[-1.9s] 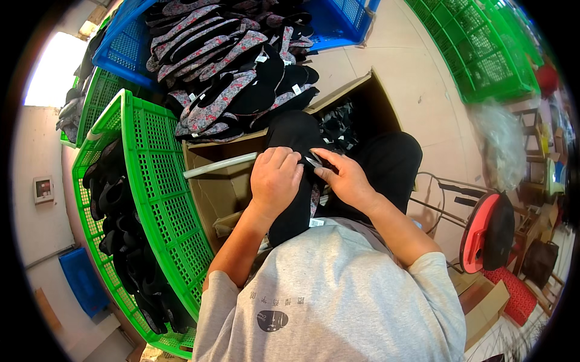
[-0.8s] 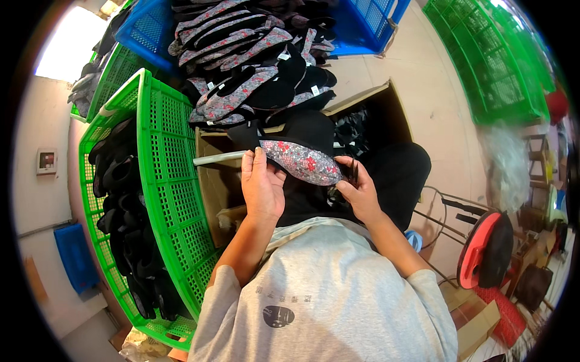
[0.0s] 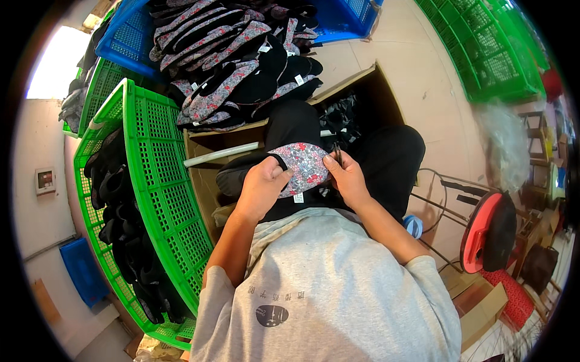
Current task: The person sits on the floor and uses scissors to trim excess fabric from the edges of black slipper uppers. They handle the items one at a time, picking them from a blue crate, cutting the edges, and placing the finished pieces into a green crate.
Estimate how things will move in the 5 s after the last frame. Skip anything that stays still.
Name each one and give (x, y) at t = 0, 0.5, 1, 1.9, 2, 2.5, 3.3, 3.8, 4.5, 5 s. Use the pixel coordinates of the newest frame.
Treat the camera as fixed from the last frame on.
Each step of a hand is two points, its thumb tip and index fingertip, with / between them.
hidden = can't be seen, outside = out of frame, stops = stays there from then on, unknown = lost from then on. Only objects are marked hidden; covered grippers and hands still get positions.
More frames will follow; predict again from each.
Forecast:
black slipper upper with floral lining: (288, 168) (280, 170) (281, 183) (304, 182) (304, 182) (303, 183) (303, 186) (302, 186) (314, 185) (317, 186)
small black thread snips: (338, 156) (346, 160) (341, 167) (341, 170) (340, 170) (340, 171) (340, 171) (339, 171) (348, 158) (338, 175)
left hand: (294, 169)/(294, 166) (296, 188)/(292, 188) (285, 211)/(283, 207) (314, 156)/(311, 154) (314, 153)/(311, 153) (312, 156)/(315, 152) (316, 160)/(319, 159) (316, 161)/(319, 159) (318, 166)/(320, 166) (320, 167)/(321, 167)
right hand: (326, 157)/(325, 165) (328, 167)/(324, 154) (322, 177)/(320, 163) (322, 181)/(320, 164) (322, 182)/(319, 164) (322, 182)/(319, 164) (322, 183)/(318, 165) (322, 183)/(319, 167) (340, 171)/(332, 159) (347, 178)/(343, 174)

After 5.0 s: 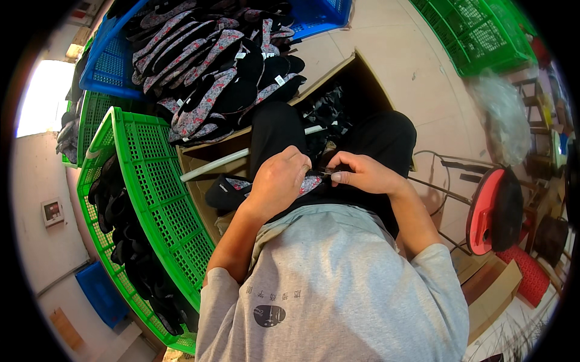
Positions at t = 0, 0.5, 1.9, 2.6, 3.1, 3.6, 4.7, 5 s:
black slipper upper with floral lining: (304, 186) (305, 187) (303, 184) (292, 166) (292, 152) (287, 174) (298, 192) (299, 192)
small black thread snips: (326, 173) (321, 172) (328, 176) (334, 165) (342, 136) (343, 148) (340, 171) (342, 173)
left hand: (305, 167)/(307, 167) (306, 167)/(308, 166) (304, 149)/(305, 147) (290, 138)/(293, 129) (274, 169)/(280, 148) (276, 182)/(275, 165) (316, 158)/(314, 155) (313, 152)/(311, 153)
right hand: (334, 175)/(332, 171) (327, 177)/(328, 176) (316, 190)/(311, 167) (318, 173)/(318, 161) (331, 143)/(324, 141) (329, 154)/(323, 152) (322, 183)/(326, 173) (323, 186)/(328, 175)

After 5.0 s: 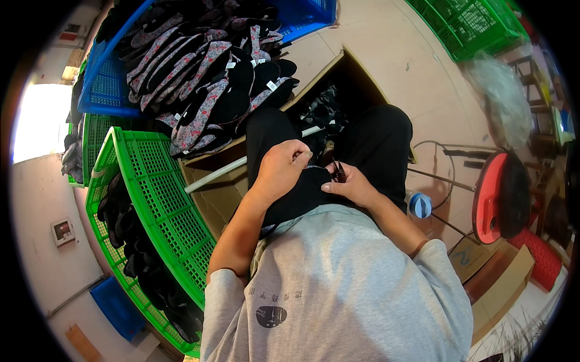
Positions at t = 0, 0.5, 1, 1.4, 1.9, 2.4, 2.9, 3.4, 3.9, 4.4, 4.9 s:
small black thread snips: (339, 172) (338, 173) (335, 172) (326, 169) (323, 170) (323, 168) (332, 166) (328, 164) (320, 163) (310, 168) (306, 169)
left hand: (307, 154)/(306, 155) (313, 165)/(310, 164) (311, 158)/(307, 160) (313, 156)/(307, 160) (314, 156)/(309, 160) (312, 155)/(309, 159) (298, 158)/(296, 159) (298, 177)/(300, 167) (296, 165)/(294, 165) stops
right hand: (321, 187)/(326, 176) (321, 189)/(325, 177) (328, 182)/(326, 171) (331, 170)/(329, 167) (328, 173)/(328, 171) (328, 171)/(327, 171) (331, 175)/(325, 165) (328, 172)/(323, 163) (325, 169)/(320, 163) (317, 172)/(320, 164) (313, 173)/(320, 165)

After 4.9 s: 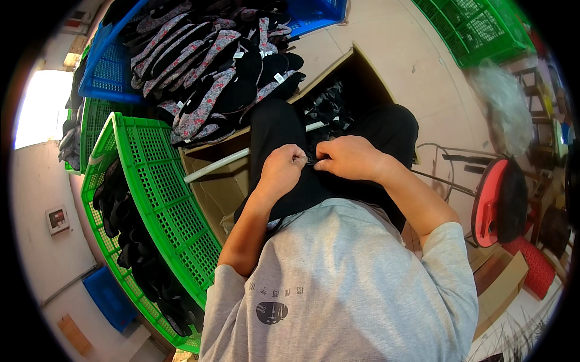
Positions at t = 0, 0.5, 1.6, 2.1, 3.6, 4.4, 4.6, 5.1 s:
black slipper upper with floral lining: (297, 193) (298, 193) (295, 191) (300, 198) (332, 139) (287, 161) (284, 157) (287, 148)
small black thread snips: (313, 163) (312, 164) (342, 165) (345, 166) hidden hidden hidden (290, 115)
left hand: (304, 160)/(302, 160) (304, 159)/(302, 160) (282, 150)/(279, 139) (293, 190)/(288, 185) (329, 145)/(333, 140) (269, 155)/(269, 161) (268, 152)/(264, 159) (280, 160)/(272, 157)
right hand: (320, 167)/(326, 160) (318, 167)/(325, 160) (330, 182)/(330, 167) (331, 181)/(333, 172) (350, 161)/(354, 139) (284, 169)/(293, 163) (279, 164)/(289, 159) (279, 138)/(280, 139)

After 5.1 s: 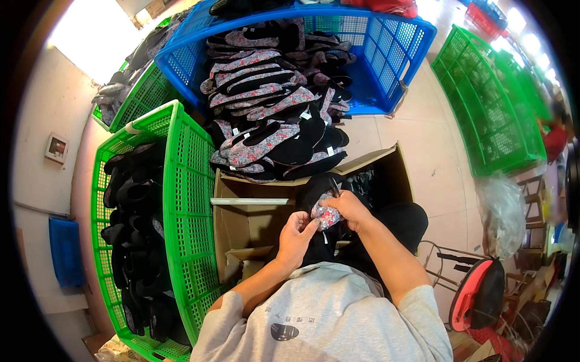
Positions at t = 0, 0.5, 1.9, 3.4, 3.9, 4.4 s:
black slipper upper with floral lining: (324, 214) (324, 211) (319, 201) (317, 202) (317, 206) (316, 225)
small black thread snips: (336, 188) (342, 187) (341, 203) hidden (354, 220) (358, 229)
left hand: (316, 221)/(310, 217) (323, 222)/(314, 216) (312, 211)/(310, 197) (294, 191)/(294, 186) (288, 191)/(287, 179) (296, 189)/(296, 170)
right hand: (321, 203)/(320, 204) (324, 197)/(326, 197) (330, 210)/(329, 199) (337, 220)/(331, 202) (345, 230)/(341, 212) (346, 240)/(341, 227)

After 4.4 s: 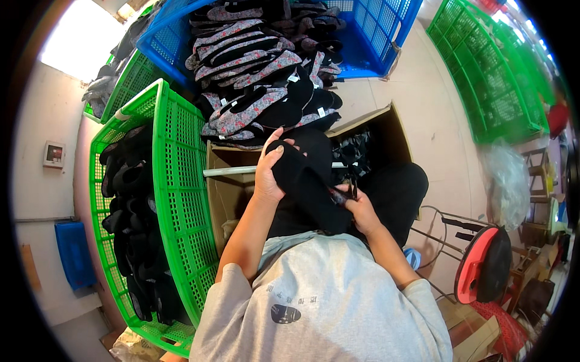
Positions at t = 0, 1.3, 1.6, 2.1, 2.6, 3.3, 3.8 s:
black slipper upper with floral lining: (306, 186) (308, 177) (306, 174) (305, 177) (313, 187) (343, 163) (351, 190)
small black thread snips: (353, 190) (367, 185) (361, 187) (358, 191) hidden hidden (400, 173)
left hand: (281, 149)/(282, 131) (256, 139)/(262, 135) (255, 147)/(258, 130) (256, 142)/(268, 134) (262, 138)/(286, 127) (304, 157)/(331, 157) (322, 198)/(332, 196)
right hand: (341, 202)/(334, 189) (360, 184)/(352, 184) (358, 184)/(343, 190) (352, 190)/(344, 191) (350, 192)/(322, 189) (339, 209)/(342, 171) (389, 172)/(378, 171)

